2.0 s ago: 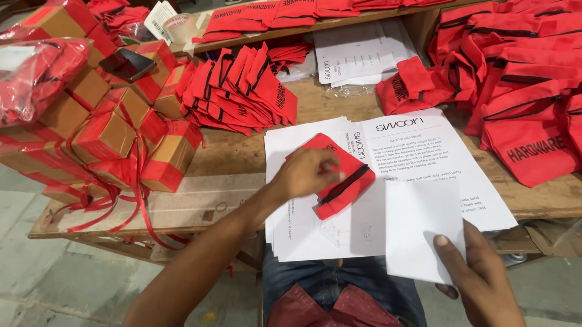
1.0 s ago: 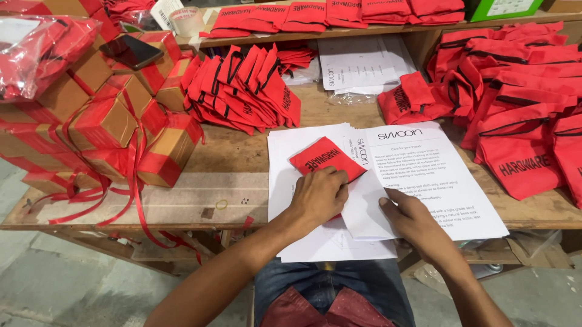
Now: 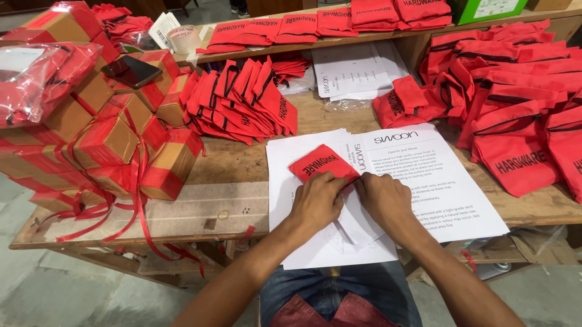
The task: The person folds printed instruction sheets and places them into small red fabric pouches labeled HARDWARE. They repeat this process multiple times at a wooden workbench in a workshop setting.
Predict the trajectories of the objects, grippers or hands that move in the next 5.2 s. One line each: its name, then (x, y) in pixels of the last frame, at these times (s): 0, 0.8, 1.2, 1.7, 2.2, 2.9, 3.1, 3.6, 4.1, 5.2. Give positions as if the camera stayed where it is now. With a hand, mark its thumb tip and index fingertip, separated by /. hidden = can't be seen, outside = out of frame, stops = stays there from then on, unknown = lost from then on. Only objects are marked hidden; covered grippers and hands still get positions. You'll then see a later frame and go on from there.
folded white instruction sheets: (362, 218) (363, 212) (357, 210) (353, 210) (362, 198) (365, 189) (365, 186) hidden hidden hidden
left hand: (344, 193)/(345, 185) (331, 213)/(327, 191) (327, 215)/(326, 188) (328, 220)/(330, 196) (354, 176)/(349, 166) (348, 183)/(352, 175) (349, 180)/(356, 170) (325, 174)/(335, 163) (315, 195)/(321, 179) (319, 200)/(308, 170)
right hand: (358, 183)/(365, 186) (375, 232)/(388, 199) (379, 246)/(360, 223) (374, 242)/(354, 221) (382, 211)/(369, 186) (381, 209)/(362, 187) (368, 208)/(361, 193) (356, 197)/(349, 189) (343, 205)/(335, 180) (335, 194)/(330, 189)

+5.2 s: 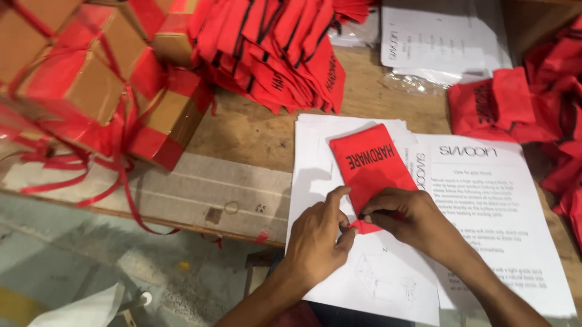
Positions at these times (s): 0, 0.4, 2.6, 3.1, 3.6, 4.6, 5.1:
red HARDWARE pouch: (371, 173) (370, 174) outside outside hidden hidden hidden
printed Swoon instruction sheets: (359, 241) (359, 241) (359, 241) (359, 241) (359, 241) (355, 202) (352, 202)
left hand: (352, 230)/(346, 188) (348, 233)/(354, 205) unknown
right hand: (373, 221)/(368, 213) (414, 193)/(409, 184) outside outside (488, 259)/(481, 234) (475, 324)/(449, 278) outside/(477, 292)

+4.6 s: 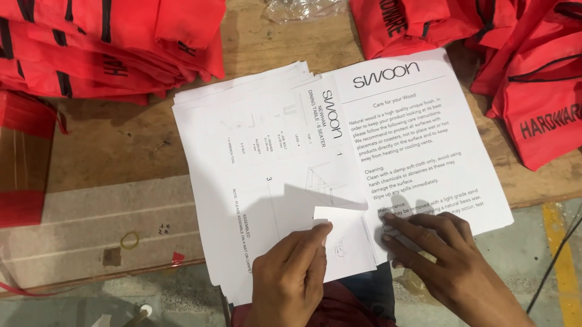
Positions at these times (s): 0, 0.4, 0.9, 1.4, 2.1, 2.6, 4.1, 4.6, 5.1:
printed Swoon instruction sheets: (273, 182) (269, 182) (273, 178) (276, 177) (247, 155) (294, 166) (342, 186) (350, 158) (359, 119)
left hand: (322, 242)/(325, 224) (322, 240)/(326, 225) (324, 237)/(326, 224) (323, 234)/(326, 222) (264, 240)/(251, 229) (340, 257)/(335, 243) (394, 277)/(386, 272) (339, 223)/(304, 162) (200, 160)/(96, 109)
right hand: (417, 273)/(387, 237) (424, 288)/(412, 250) (435, 267)/(414, 230) (432, 249)/(443, 227) (388, 270)/(386, 270) (336, 299)/(332, 292) (396, 260)/(398, 228) unknown

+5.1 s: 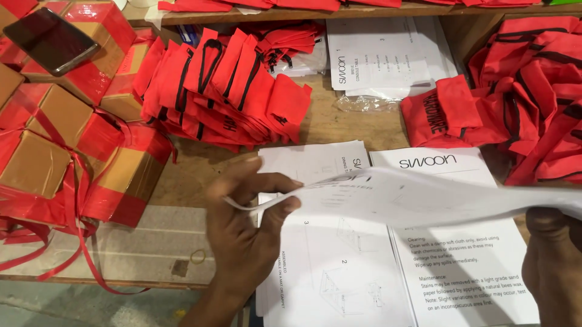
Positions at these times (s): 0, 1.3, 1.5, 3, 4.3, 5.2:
printed Swoon instruction sheets: (400, 198) (419, 195) (404, 174) (350, 221) (339, 221) (426, 160)
left hand: (299, 201)/(260, 162) (281, 214)/(264, 197) (344, 226)/(348, 189) (309, 215)/(299, 207) (309, 216)/(329, 218) (323, 184)/(330, 173)
right hand: (560, 229)/(555, 222) (525, 208)/(523, 210) (423, 252)/(431, 244) (345, 241)/(337, 201) (363, 250)/(369, 237) (428, 207)/(430, 189)

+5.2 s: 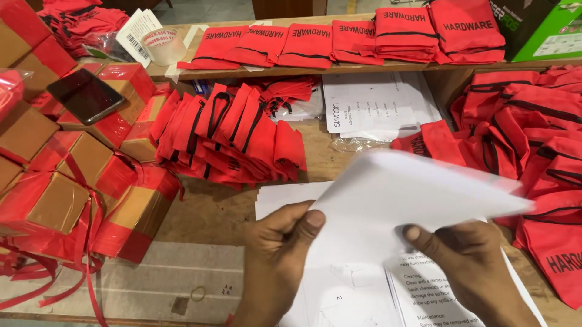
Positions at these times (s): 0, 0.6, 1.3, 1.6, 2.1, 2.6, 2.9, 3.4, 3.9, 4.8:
printed Swoon instruction sheets: (405, 195) (422, 259) (416, 223) (401, 231) (382, 262) (388, 273) (388, 251) (395, 255) (405, 262) (412, 269)
left hand: (316, 216)/(322, 207) (336, 259)/(357, 232) (338, 235)/(341, 220) (333, 240)/(344, 210) (348, 270)/(364, 228) (362, 262)/(379, 268) (363, 260)/(381, 257) (375, 267)/(390, 252) (382, 271)/(391, 256) (399, 283)/(393, 262)
right hand: (414, 238)/(415, 222) (444, 225)/(426, 223) (450, 230)/(434, 232) (451, 225)/(445, 196) (389, 248)/(388, 210) (402, 251)/(399, 219) (414, 256)/(403, 233) (412, 261)/(405, 228) (420, 264)/(410, 236) (422, 266)/(415, 249)

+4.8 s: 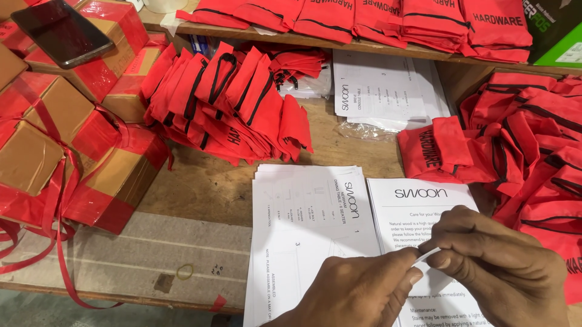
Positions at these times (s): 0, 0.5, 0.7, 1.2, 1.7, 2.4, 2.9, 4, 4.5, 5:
printed Swoon instruction sheets: (429, 265) (445, 269) (446, 273) (442, 277) (430, 269) (425, 271) (427, 291) (454, 208) (456, 235) (440, 242)
red HARDWARE pouch: (295, 124) (295, 124) (295, 124) (295, 124) (295, 124) (295, 124) (295, 124) (299, 112) (342, 148) (322, 198)
left hand: (417, 279)/(413, 257) (419, 305)/(407, 269) (418, 295)/(403, 273) (408, 286)/(386, 255) (399, 273)/(385, 249) (388, 260)/(390, 243) (401, 292)/(400, 285) (318, 153)/(334, 116) (333, 87)/(350, 78) (338, 256)/(329, 215)
right hand: (436, 263)/(431, 245) (479, 247)/(470, 233) (487, 253)/(476, 240) (474, 243)/(469, 243) (479, 232)/(474, 226) (464, 238)/(460, 245) unknown

